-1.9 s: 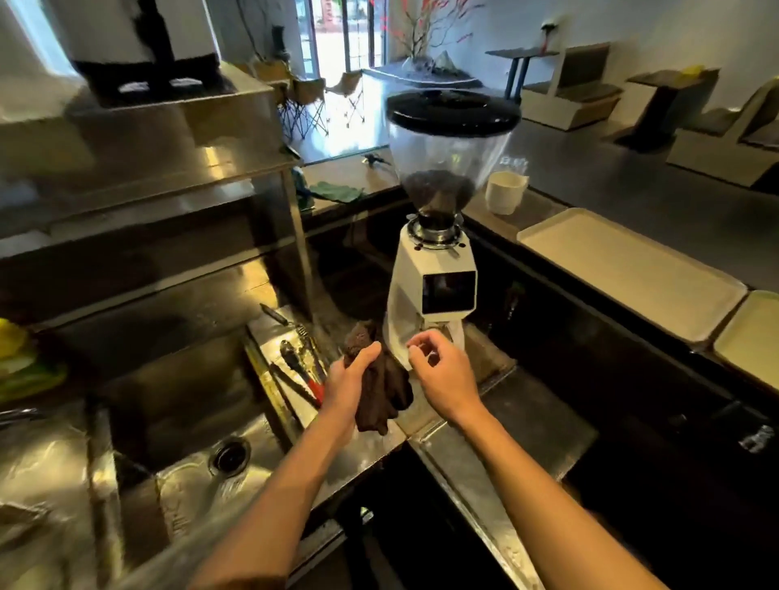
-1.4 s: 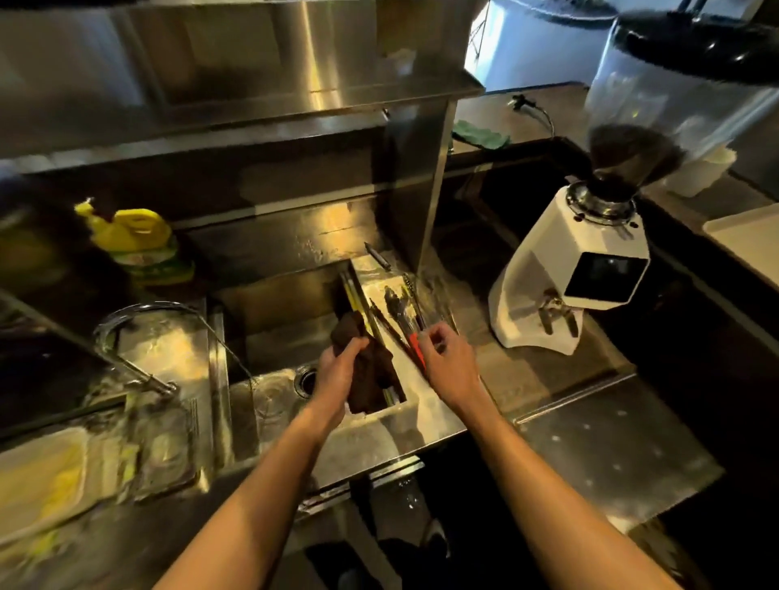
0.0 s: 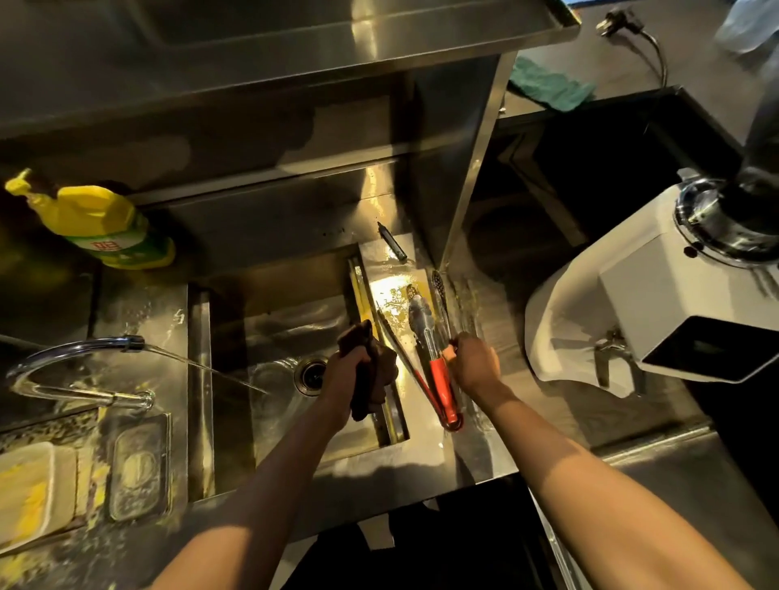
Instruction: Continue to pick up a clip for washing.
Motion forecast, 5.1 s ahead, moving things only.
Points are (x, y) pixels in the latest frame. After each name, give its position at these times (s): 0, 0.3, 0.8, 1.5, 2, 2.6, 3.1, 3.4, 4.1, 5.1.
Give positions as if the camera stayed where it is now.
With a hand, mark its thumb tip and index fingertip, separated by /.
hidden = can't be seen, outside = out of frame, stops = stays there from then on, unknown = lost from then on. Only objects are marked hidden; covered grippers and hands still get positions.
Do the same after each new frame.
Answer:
brown cleaning cloth: (366, 369) (365, 371) (369, 365) (381, 367) (362, 363) (270, 359) (201, 368) (173, 371) (209, 380) (189, 381)
perforated steel tongs: (447, 328) (444, 331) (440, 327) (432, 337) (416, 334) (344, 337) (247, 356) (244, 370) (249, 377) (264, 366)
left hand: (369, 358)/(378, 358) (366, 361)/(374, 360) (369, 354)/(374, 354) (379, 349)/(389, 360) (358, 349)/(370, 358) (261, 342)/(282, 338) (168, 335)/(210, 334) (144, 328)/(194, 339) (205, 342)/(222, 357) (169, 350)/(198, 354)
right hand: (458, 356)/(453, 350) (442, 354)/(448, 345) (442, 346)/(443, 338) (448, 342)/(442, 348) (434, 333)/(427, 316) (351, 335)/(344, 335) (234, 361)/(242, 364) (233, 378)/(242, 378) (228, 391)/(253, 381) (250, 382)/(259, 356)

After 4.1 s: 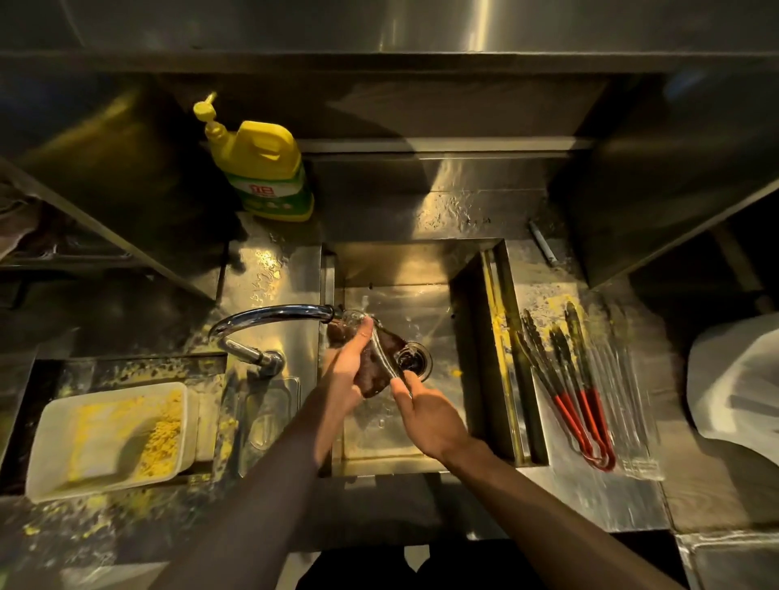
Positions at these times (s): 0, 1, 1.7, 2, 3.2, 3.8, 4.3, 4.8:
brown cleaning cloth: (371, 362) (352, 359) (377, 347) (381, 344) (376, 365) (371, 366) (387, 357) (428, 361)
perforated steel tongs: (387, 361) (414, 357) (391, 383) (400, 370) (418, 367) (430, 373) (459, 350) (496, 365)
left hand: (376, 321)/(381, 339) (343, 324)/(357, 330) (363, 355)/(375, 349) (366, 339)/(381, 336) (382, 345)/(387, 354) (385, 364)/(386, 368) (412, 357)/(399, 349) (458, 361)/(440, 341)
right hand: (393, 379)/(402, 370) (428, 378)/(426, 347) (394, 397)/(385, 388) (405, 382)/(394, 372) (435, 376)/(420, 358) (451, 381)/(437, 360) (465, 373)/(466, 366) (499, 377)/(497, 374)

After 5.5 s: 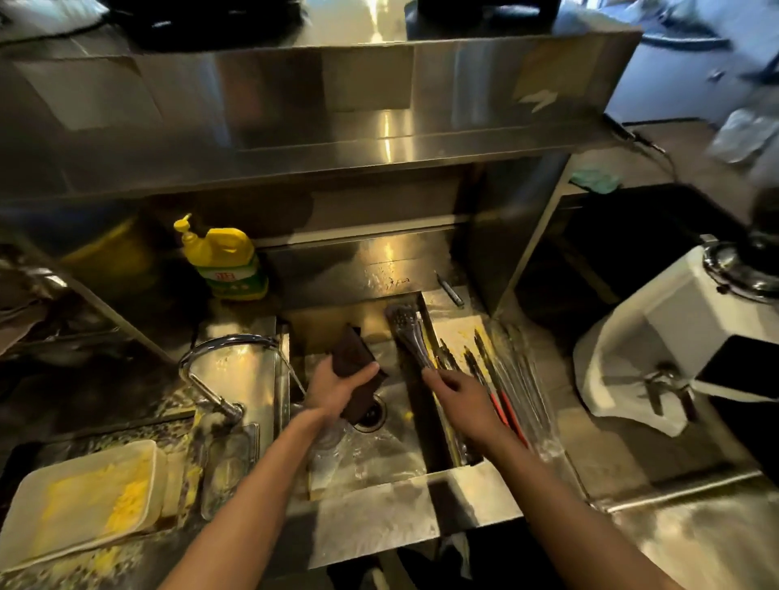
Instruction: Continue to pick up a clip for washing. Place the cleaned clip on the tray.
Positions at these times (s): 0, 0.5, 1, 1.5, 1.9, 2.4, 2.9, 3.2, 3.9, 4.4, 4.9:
brown cleaning cloth: (355, 369) (450, 391) (674, 512) outside outside outside outside outside outside outside (489, 470)
perforated steel tongs: (421, 353) (536, 402) outside outside outside outside outside outside outside outside hidden
left hand: (378, 366)/(367, 363) (474, 401)/(469, 385) (708, 542)/(690, 511) outside outside outside outside outside outside outside (500, 473)/(498, 459)
right hand: (426, 369)/(417, 379) (525, 422)/(535, 398) outside outside outside outside outside outside outside outside (564, 465)/(560, 464)

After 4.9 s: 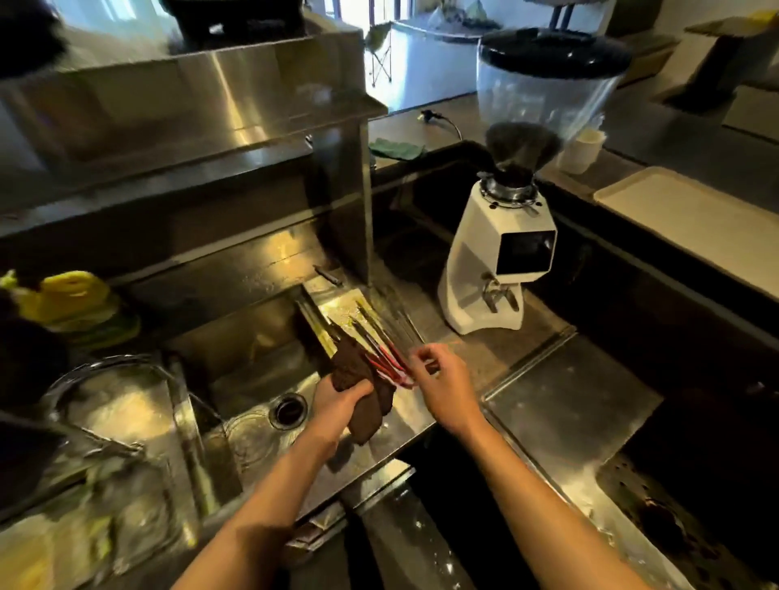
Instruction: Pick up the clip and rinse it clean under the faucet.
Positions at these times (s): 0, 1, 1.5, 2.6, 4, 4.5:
brown cleaning cloth: (362, 387) (306, 359) (313, 353) (198, 383) (196, 394) (206, 391)
short red-handled tongs: (380, 355) (380, 355) (374, 335) (233, 405) (248, 380) (225, 398)
left hand: (370, 386)/(367, 376) (310, 365)/(312, 358) (314, 346)/(321, 352) (205, 373)/(203, 382) (202, 376)/(209, 383) (198, 392)/(204, 392)
right hand: (409, 357)/(406, 359) (357, 348)/(368, 343) (369, 350)/(371, 342) (227, 401)/(245, 420) (237, 376)/(271, 390) (219, 388)/(236, 406)

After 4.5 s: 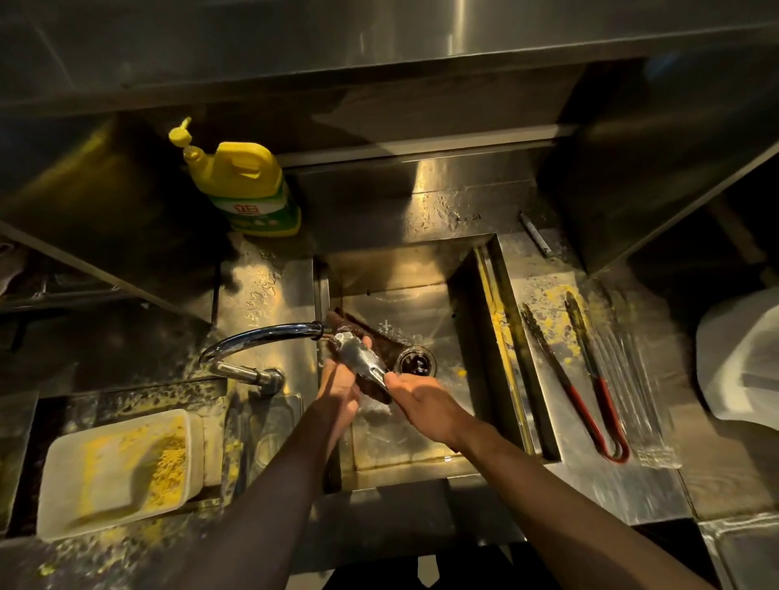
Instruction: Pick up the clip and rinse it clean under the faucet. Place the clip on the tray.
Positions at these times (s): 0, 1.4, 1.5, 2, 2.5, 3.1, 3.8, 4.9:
brown cleaning cloth: (362, 353) (366, 363) (370, 363) (352, 365) (378, 365) (411, 357) (569, 383) outside
short red-handled tongs: (383, 377) (406, 375) (398, 378) (422, 362) (470, 346) (530, 331) (727, 417) outside
left hand: (353, 351)/(359, 352) (364, 363)/(372, 359) (367, 353)/(381, 354) (356, 343)/(354, 345) (396, 362)/(386, 360) (430, 360)/(416, 344) (603, 400)/(592, 358) outside
right hand: (388, 380)/(397, 400) (408, 372)/(425, 406) (397, 380)/(412, 408) (419, 363)/(445, 388) (457, 357)/(482, 333) (514, 331)/(524, 325) (734, 432)/(742, 390) unknown

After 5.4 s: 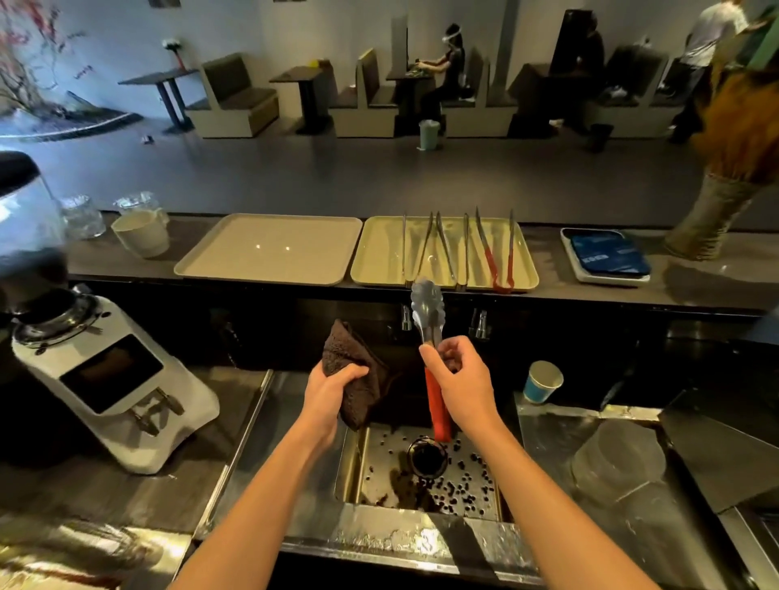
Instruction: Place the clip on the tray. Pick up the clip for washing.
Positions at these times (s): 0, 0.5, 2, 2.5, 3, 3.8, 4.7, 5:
brown cleaning cloth: (355, 371) (337, 289) (293, 308) (204, 420) outside outside outside outside
short red-handled tongs: (433, 359) (404, 272) (376, 249) (376, 249) hidden hidden hidden hidden
left hand: (367, 368)/(360, 355) (352, 288)/(348, 280) (309, 302)/(303, 295) (214, 408)/(213, 408) outside outside outside outside
right hand: (424, 345)/(434, 354) (386, 248)/(401, 252) (336, 267)/(340, 281) (230, 363)/(240, 380) (8, 576)/(31, 585) outside outside/(17, 589) outside

